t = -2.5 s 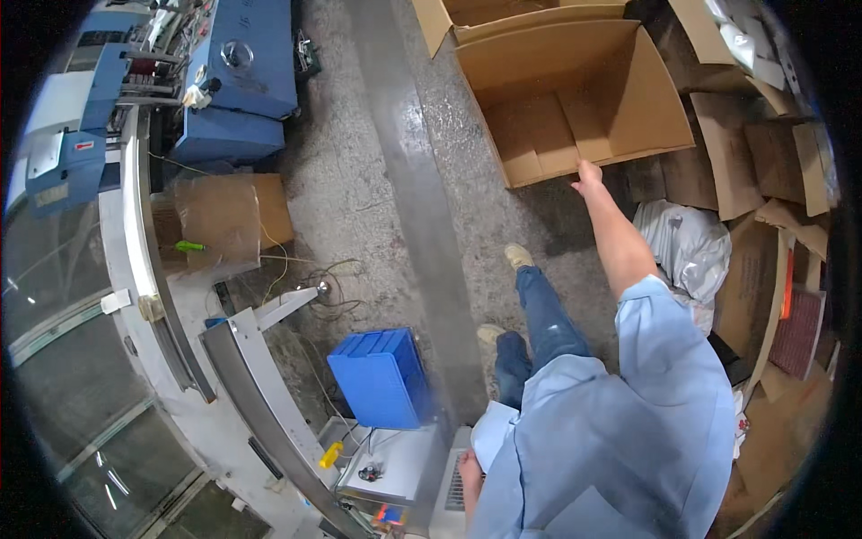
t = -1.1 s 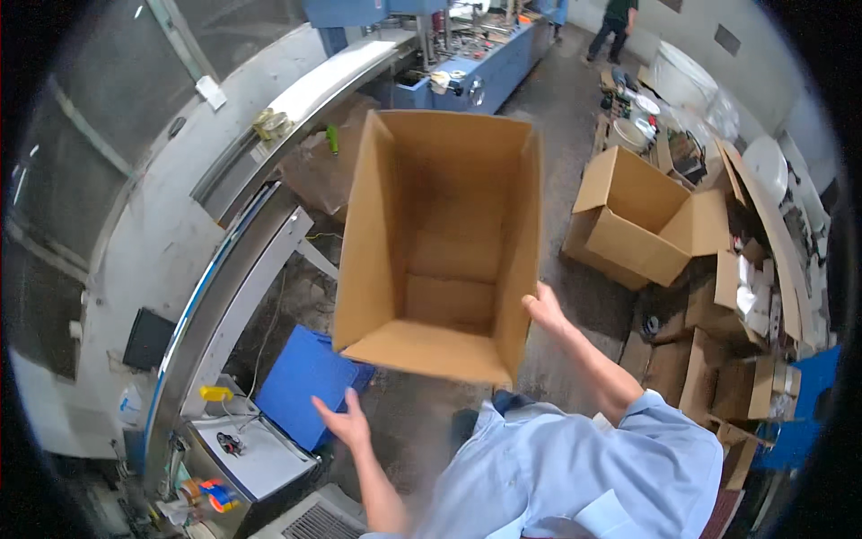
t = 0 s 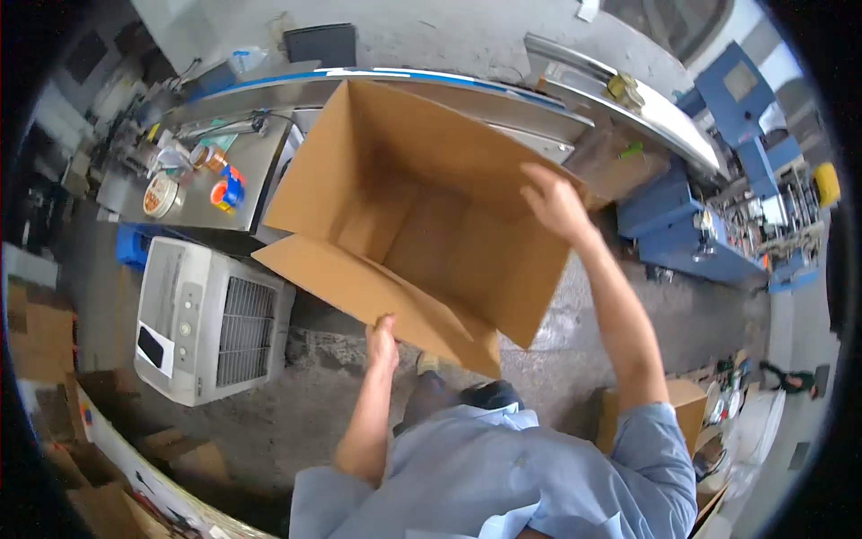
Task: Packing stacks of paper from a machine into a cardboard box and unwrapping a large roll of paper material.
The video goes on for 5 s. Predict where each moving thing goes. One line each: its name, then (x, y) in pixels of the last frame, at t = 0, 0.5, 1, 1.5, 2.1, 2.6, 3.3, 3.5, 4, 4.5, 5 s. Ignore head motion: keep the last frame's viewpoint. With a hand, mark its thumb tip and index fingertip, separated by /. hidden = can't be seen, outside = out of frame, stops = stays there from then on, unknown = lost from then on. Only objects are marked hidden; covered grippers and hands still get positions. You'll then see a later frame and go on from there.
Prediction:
large open cardboard box: (424, 222) (410, 206) (422, 198) (404, 175) (378, 189) (382, 239) (369, 226) (372, 184) (412, 186) (430, 159) (430, 159)
left hand: (392, 317)/(391, 308) (375, 304)/(371, 296) (388, 282)/(372, 285) (394, 256)/(395, 257) (410, 257)/(398, 260) (423, 259)/(412, 263) (427, 260)/(420, 262) (415, 273)/(408, 273) (392, 258)/(390, 269) (402, 238)/(386, 245) (602, 129)/(589, 115)
right hand: (531, 194)/(531, 171) (536, 241)/(541, 219) (468, 249)/(508, 235) (475, 248)/(472, 233) (467, 228)/(474, 204) (447, 263)/(440, 253) (386, 239)/(377, 234) (389, 235)/(388, 235) (536, 241)/(534, 246) (585, 306)/(580, 307) (634, 272)/(629, 274)

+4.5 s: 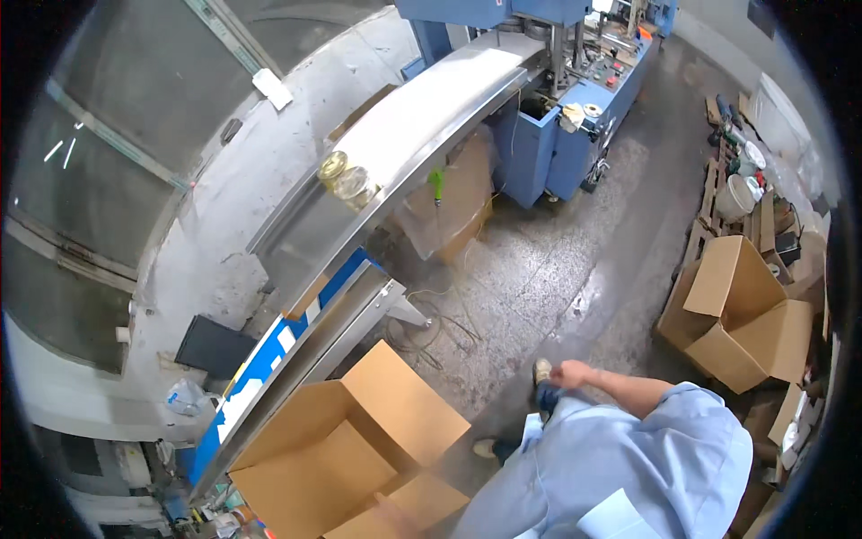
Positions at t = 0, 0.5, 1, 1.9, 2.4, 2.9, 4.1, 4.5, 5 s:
silver tape-wrapped weight: (354, 187) (354, 187) (354, 187) (320, 233) (278, 264) stops
stack of white paper: hidden hidden (389, 158) (389, 158) (383, 166) (392, 158) (364, 195) (366, 190) (350, 181)
left hand: (373, 496)/(373, 502) (363, 283)/(342, 281) (332, 182)/(317, 195) (327, 235)/(298, 221) (356, 197)/(343, 207) (362, 200)/(342, 204) (318, 238)/(314, 244) (334, 206)/(323, 222) (325, 209)/(306, 215)
right hand: (546, 383)/(546, 381) (558, 305)/(557, 302) (517, 257)/(520, 254) (373, 198)/(359, 172) (406, 141)/(409, 130) (437, 128)/(443, 117) (399, 147)/(416, 142) (382, 162)/(401, 147) (377, 155)/(386, 126)

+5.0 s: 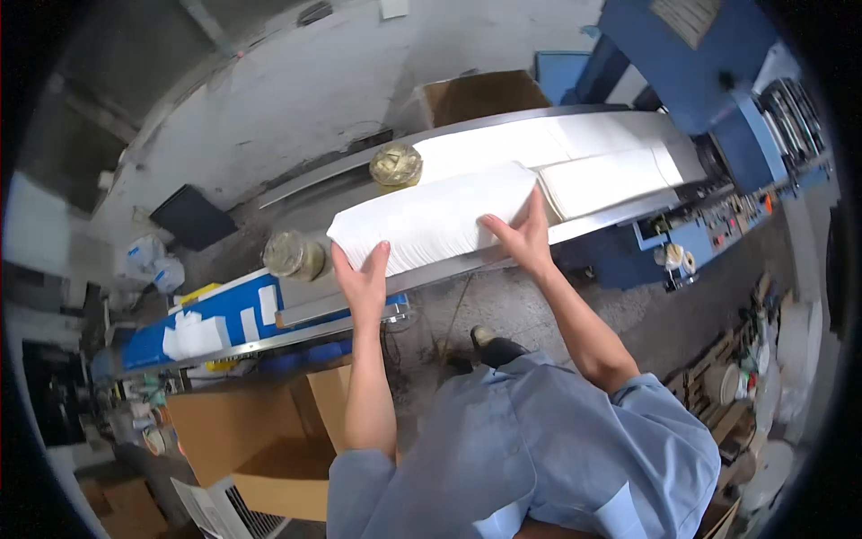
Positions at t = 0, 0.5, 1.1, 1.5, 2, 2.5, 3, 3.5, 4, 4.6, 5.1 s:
stack of white paper: (431, 218) (364, 327) (282, 469) (267, 453) (300, 411) (357, 391) (359, 394) (336, 397) stops
stack of white paper: (599, 182) (599, 182) (599, 182) (599, 182) (599, 182) (599, 182) (599, 182) (599, 182) (599, 182) (599, 182) (575, 184)
left hand: (383, 243)/(354, 229) (340, 377)/(300, 380) (298, 496)/(286, 503) (280, 479)/(274, 490) (293, 437)/(300, 442) (351, 423)/(365, 427) (355, 422)/(364, 432) (296, 437)/(295, 438) (353, 406)/(345, 389) (495, 228)/(473, 212) (503, 196)/(496, 201)
right hand: (485, 220)/(517, 178) (410, 298)/(416, 242) (274, 443)/(251, 412) (252, 423)/(238, 401) (279, 383)/(282, 370) (324, 376)/(329, 363) (332, 377)/(332, 358) (301, 426)/(301, 412) (400, 397)/(399, 374) (497, 338)/(498, 318) (569, 279)/(566, 268)

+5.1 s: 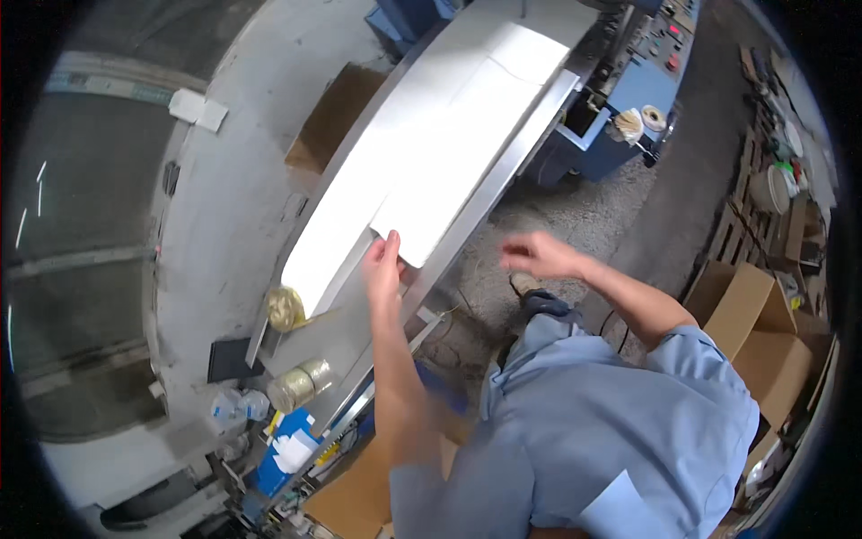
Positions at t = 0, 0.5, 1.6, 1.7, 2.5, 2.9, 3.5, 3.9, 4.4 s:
stack of white paper: (451, 162) (458, 154) (422, 193) (417, 199) (386, 240) (347, 305) (373, 505) (372, 523) (398, 458)
left hand: (392, 235)/(394, 239) (405, 225)/(404, 229) (401, 251)/(385, 251) (398, 257)/(382, 257) (367, 272)/(350, 284) (350, 345)/(318, 350) (395, 507)/(388, 513) (392, 524)/(397, 532) (410, 475)/(424, 472)
right hand: (506, 266)/(503, 249) (529, 109)/(538, 91) (470, 142)/(488, 135) (466, 147)/(484, 141) (412, 199)/(433, 158) (393, 261)/(381, 190) (365, 481)/(333, 462) (349, 504)/(331, 492) (376, 449)/(369, 437)

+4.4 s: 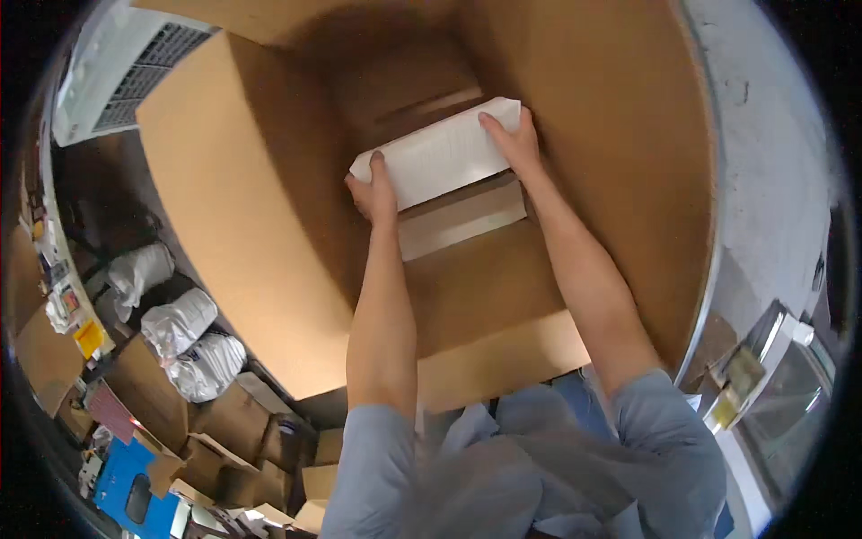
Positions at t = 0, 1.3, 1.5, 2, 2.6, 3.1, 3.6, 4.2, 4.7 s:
silver tape-wrapped weight: (743, 367) (743, 367) (743, 367) (743, 367) (743, 367) (743, 367) (743, 367) (715, 384) (647, 487)
stack of white paper: (438, 154) (456, 195) (456, 195) (456, 195) hidden hidden hidden hidden hidden
left hand: (373, 152)/(357, 165) (442, 266)/(416, 243) (468, 361)/(457, 328) (573, 448)/(578, 425) (655, 473)/(661, 459) (651, 471)/(642, 456) (689, 454)/(695, 438) (712, 388)/(747, 373) (634, 502)/(656, 488)
right hand: (482, 117)/(504, 104) (473, 239)/(487, 208) (529, 370)/(544, 330) (568, 457)/(579, 437) (622, 487)/(629, 478) (621, 491)/(624, 485) (645, 481)/(650, 477) (647, 477)/(650, 475) (643, 495)/(645, 495)

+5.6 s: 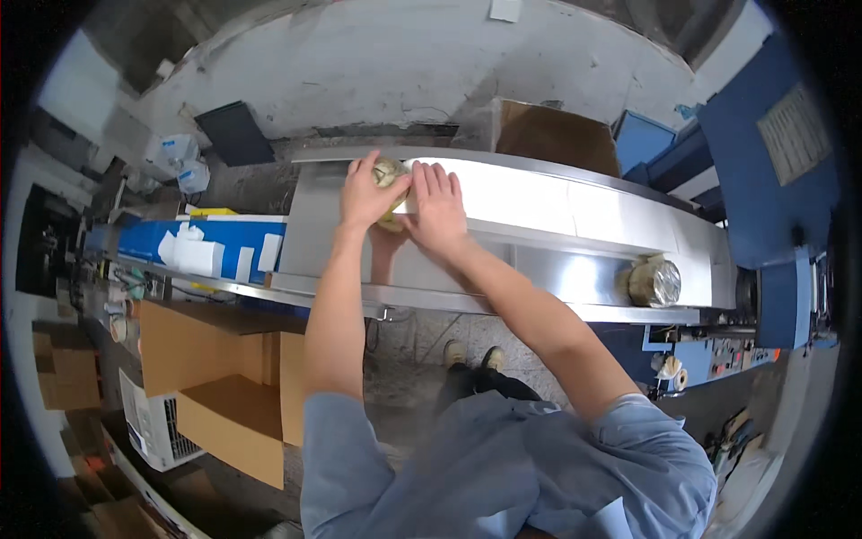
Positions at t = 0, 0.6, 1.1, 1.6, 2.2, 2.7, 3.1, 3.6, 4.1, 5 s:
yellow tape-wrapped weight: (389, 186) (352, 254) stops
stack of white paper: (492, 194) (461, 195) (472, 198) (467, 198) (392, 191) (395, 192) (414, 188) (435, 163) (427, 288) (262, 491)
left hand: (404, 180)/(372, 152) (400, 181)/(385, 186) unknown
right hand: (401, 216)/(419, 167) (432, 226)/(446, 186) (541, 242)/(558, 224) (539, 236)/(555, 226) (463, 235)/(475, 220) (457, 204)/(483, 195) (453, 201)/(490, 179) (497, 212)/(558, 174) (503, 315)/(548, 259) (291, 482)/(262, 442)

